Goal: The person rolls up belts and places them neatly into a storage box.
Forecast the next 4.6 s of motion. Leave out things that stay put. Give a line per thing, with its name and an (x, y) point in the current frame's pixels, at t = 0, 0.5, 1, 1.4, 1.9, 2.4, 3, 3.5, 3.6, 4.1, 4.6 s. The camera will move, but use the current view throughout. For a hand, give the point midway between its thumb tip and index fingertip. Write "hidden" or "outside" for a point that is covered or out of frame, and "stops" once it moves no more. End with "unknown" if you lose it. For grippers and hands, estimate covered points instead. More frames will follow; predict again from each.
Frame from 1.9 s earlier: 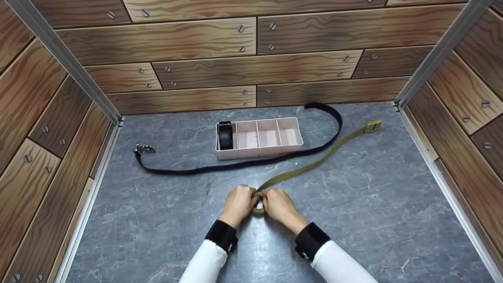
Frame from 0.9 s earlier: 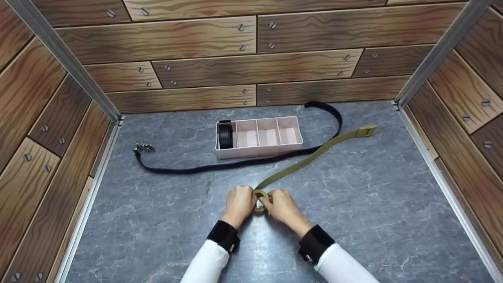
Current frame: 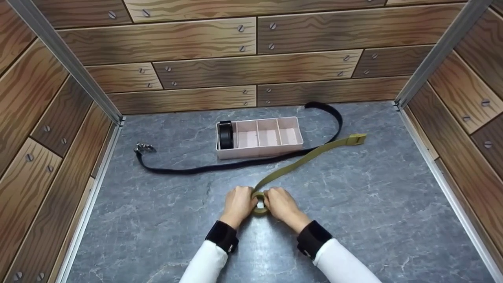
olive green canvas belt: (281, 172) (278, 173) (275, 174) (270, 177) (269, 181) (265, 184) (264, 187) (263, 191) (264, 192) (264, 195) (265, 197)

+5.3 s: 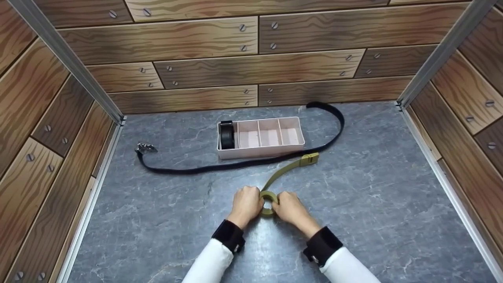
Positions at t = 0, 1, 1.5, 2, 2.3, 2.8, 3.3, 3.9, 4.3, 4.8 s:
olive green canvas belt: (268, 199) (265, 202) (267, 202) (267, 203) (269, 203) (269, 202) (272, 201) (274, 180) (271, 180) (252, 179)
left hand: (266, 201) (266, 202) (265, 202) (266, 200) (268, 202) (267, 202) (274, 198) (276, 185) (273, 184) (255, 182)
right hand: (282, 207) (279, 203) (279, 206) (278, 204) (283, 206) (278, 200) (285, 200) (287, 182) (284, 182) (284, 174)

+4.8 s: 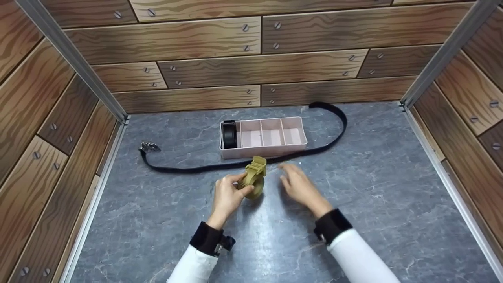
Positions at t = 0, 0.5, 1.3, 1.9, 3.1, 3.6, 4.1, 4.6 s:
olive green canvas belt: (254, 178) (247, 172) (253, 128) (253, 129) (254, 134) stops
long black belt with silver buckle: (247, 164) (247, 164) (247, 164) (247, 164) (247, 164) (247, 164) (247, 164) (255, 174)
left hand: (257, 181) (253, 175) (262, 138) (262, 141) (262, 143) (253, 170) (240, 205) (233, 197)
right hand: (286, 173) (294, 157) (293, 164) (294, 164) (294, 165) (295, 166) (286, 177) (289, 179)

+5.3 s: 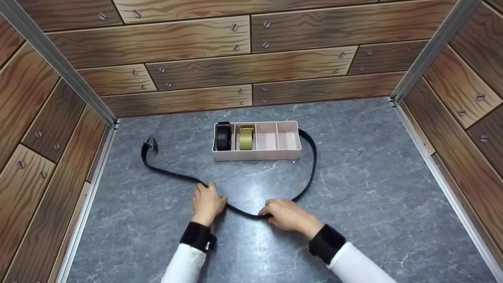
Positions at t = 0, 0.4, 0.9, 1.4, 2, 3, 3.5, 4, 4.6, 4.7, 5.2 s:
long black belt with silver buckle: (244, 214) (240, 211) (227, 218) (225, 224) (220, 217) (218, 213) stops
left hand: (228, 192) (211, 196) (192, 199) (219, 196) (286, 220) (279, 208) (267, 186) (271, 190) (271, 195) stops
right hand: (274, 217) (307, 192) (319, 191) (322, 167) (322, 170) (286, 185) (283, 199) (285, 195) (277, 188) stops

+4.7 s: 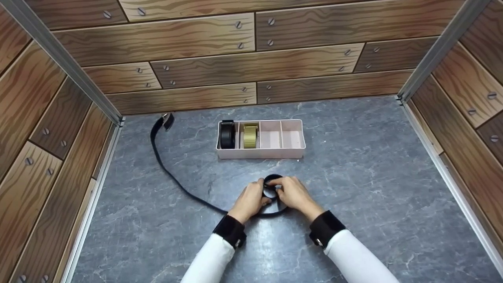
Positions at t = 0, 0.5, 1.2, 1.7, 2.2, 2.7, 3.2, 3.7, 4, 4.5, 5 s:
long black belt with silver buckle: (220, 211) (219, 210) (217, 209) (218, 214) (222, 214) (222, 215) (224, 214) (227, 211) (230, 210) (233, 208) (259, 216)
right hand: (280, 188) (277, 188) (281, 185) (287, 188) (289, 191) stops

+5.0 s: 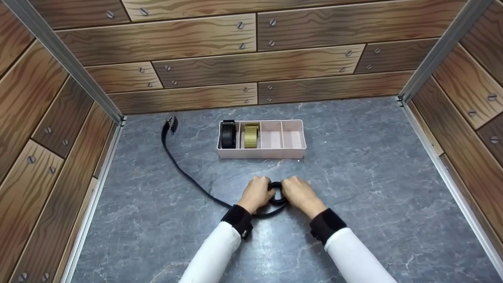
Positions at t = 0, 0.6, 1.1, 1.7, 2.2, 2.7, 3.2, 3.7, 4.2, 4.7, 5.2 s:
long black belt with silver buckle: (259, 215) (260, 216) (262, 217) (266, 216) (270, 215) (273, 212) (277, 207) stops
left hand: (276, 193) (277, 194) (277, 192) (276, 194) (276, 191) (277, 190) (279, 190) (280, 191) (282, 193) (279, 199) (275, 207)

